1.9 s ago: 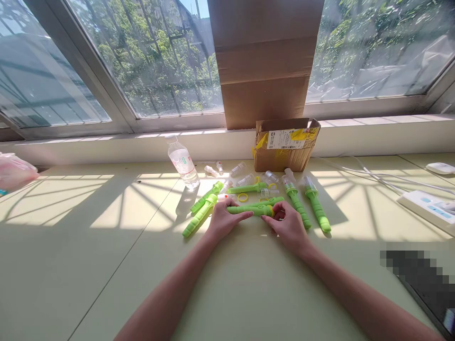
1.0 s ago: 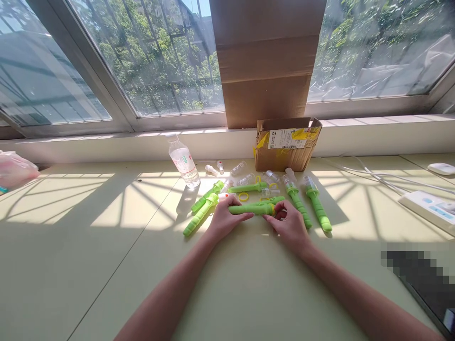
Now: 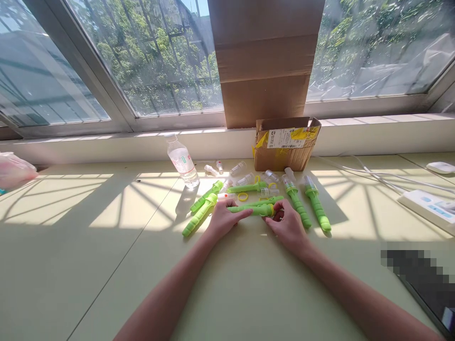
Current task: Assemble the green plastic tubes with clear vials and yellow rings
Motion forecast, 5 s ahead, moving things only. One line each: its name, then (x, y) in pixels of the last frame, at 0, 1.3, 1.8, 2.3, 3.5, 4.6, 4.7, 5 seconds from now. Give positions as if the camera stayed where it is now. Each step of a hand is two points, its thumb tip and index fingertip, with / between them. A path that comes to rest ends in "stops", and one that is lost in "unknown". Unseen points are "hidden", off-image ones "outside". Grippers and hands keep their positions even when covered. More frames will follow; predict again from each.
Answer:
left hand: (253, 211)/(236, 216) (253, 213)/(235, 215) (252, 212)/(240, 210) (253, 214)/(236, 214) (253, 211)/(240, 213) (252, 209)/(240, 210) (253, 211)/(242, 208) (254, 215)/(239, 213)

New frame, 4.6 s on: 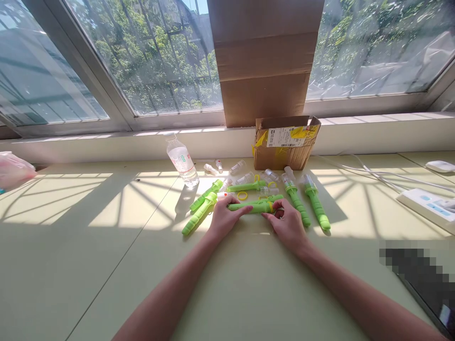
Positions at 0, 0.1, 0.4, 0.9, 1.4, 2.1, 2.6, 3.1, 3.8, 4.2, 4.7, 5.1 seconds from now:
left hand: (251, 208)/(240, 209) (253, 210)/(241, 207) (254, 213)/(239, 212) (252, 211)/(239, 211) (253, 208)/(239, 212) (252, 211)/(240, 210) (253, 212)/(242, 215) (253, 216)/(241, 218) (251, 210)/(236, 221) (253, 220)/(242, 212) (254, 219)/(243, 216) (254, 219)/(242, 218)

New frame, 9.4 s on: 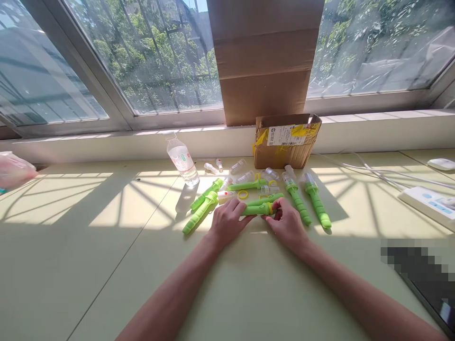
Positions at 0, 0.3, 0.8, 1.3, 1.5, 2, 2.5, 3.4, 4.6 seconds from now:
left hand: (254, 214)/(244, 212) (254, 214)/(244, 211) (256, 216)/(243, 213) (256, 217)/(243, 216) (256, 217)/(243, 215) (255, 214)/(244, 212) (253, 213)/(247, 209) (255, 213)/(245, 212) (257, 214)/(243, 221)

